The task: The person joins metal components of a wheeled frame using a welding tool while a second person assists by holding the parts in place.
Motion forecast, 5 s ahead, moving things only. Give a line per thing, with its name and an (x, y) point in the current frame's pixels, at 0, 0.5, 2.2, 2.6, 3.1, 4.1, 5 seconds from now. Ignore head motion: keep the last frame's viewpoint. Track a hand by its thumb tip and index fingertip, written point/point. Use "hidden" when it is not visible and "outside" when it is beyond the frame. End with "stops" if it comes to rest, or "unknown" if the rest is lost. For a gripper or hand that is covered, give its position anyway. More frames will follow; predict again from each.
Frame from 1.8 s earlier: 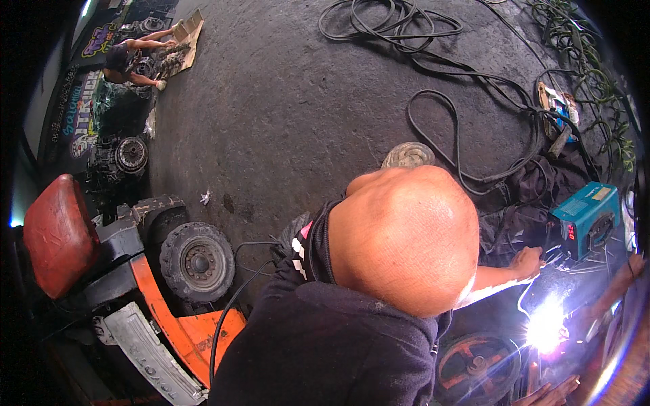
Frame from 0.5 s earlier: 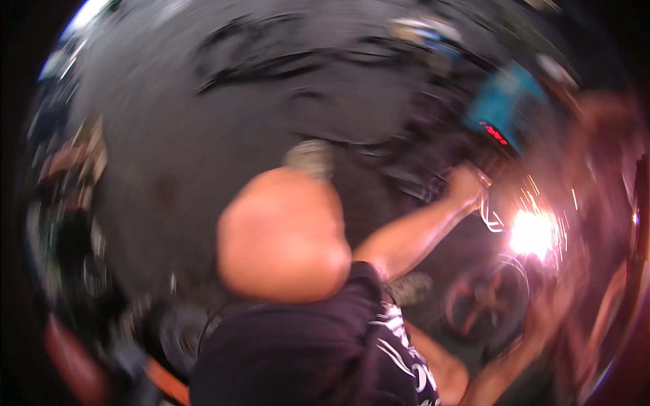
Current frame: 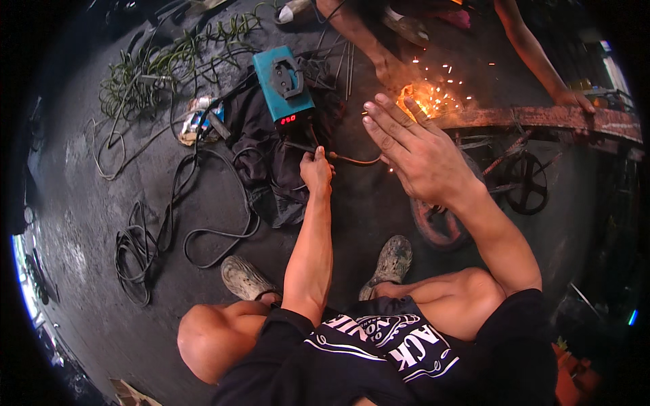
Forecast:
bent metal rod: (348, 159) (345, 159) (354, 161) (362, 155) stops
left hand: (319, 146)/(324, 154) (317, 145)/(322, 156) (321, 144)/(325, 150) (331, 140)/(328, 142) stops
right hand: (391, 156)/(370, 122) (397, 146)/(377, 113) (416, 141)/(395, 105) (410, 123)/(390, 88) (412, 119)/(391, 87) unknown

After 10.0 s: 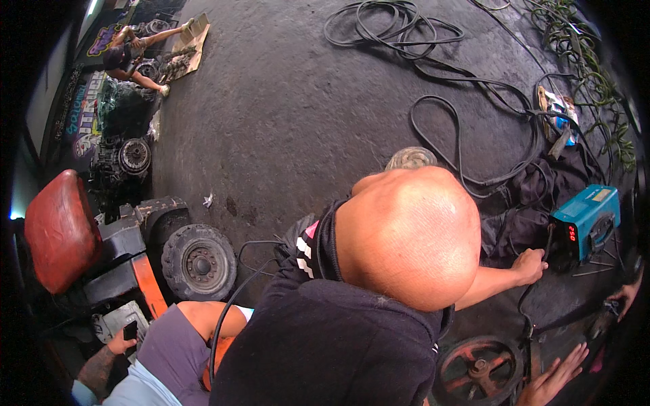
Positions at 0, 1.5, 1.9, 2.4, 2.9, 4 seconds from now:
left hand: (544, 265)/(541, 260) (541, 250)/(534, 254) stops
right hand: (557, 345)/(583, 327) (537, 324)/(560, 308) (541, 340)/(568, 326) (543, 354)/(567, 342) (542, 357)/(566, 343) (537, 351)/(563, 338)

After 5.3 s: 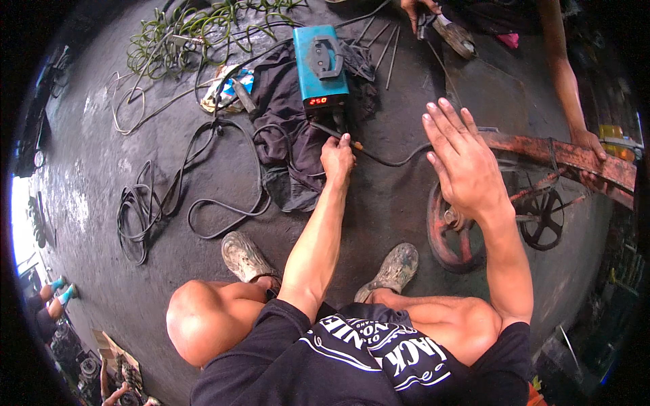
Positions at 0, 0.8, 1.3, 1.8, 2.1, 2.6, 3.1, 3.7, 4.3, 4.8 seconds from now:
right hand: (436, 154)/(427, 117) (424, 152)/(418, 119) (413, 160)/(405, 128) (446, 133)/(443, 101) (446, 135)/(442, 104) (445, 138)/(441, 107) stops

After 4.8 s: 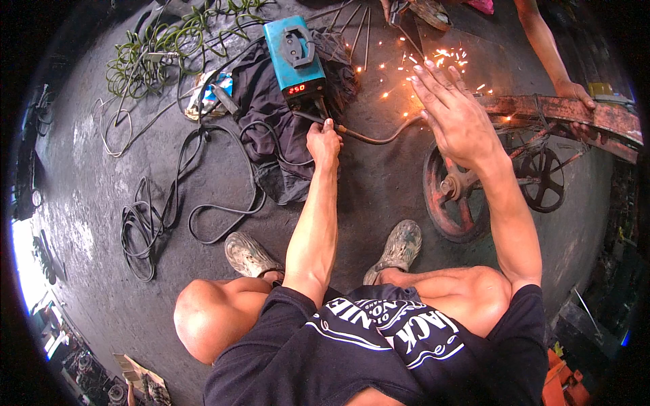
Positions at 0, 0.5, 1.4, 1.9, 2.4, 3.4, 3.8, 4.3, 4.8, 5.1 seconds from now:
right hand: (428, 109)/(415, 77) (429, 109)/(419, 80) (430, 109)/(417, 77) (436, 106)/(417, 75) (445, 100)/(423, 72) (429, 108)/(418, 82) (425, 111)/(412, 87) (423, 111)/(407, 82) (429, 107)/(414, 81) (425, 110)/(408, 81)

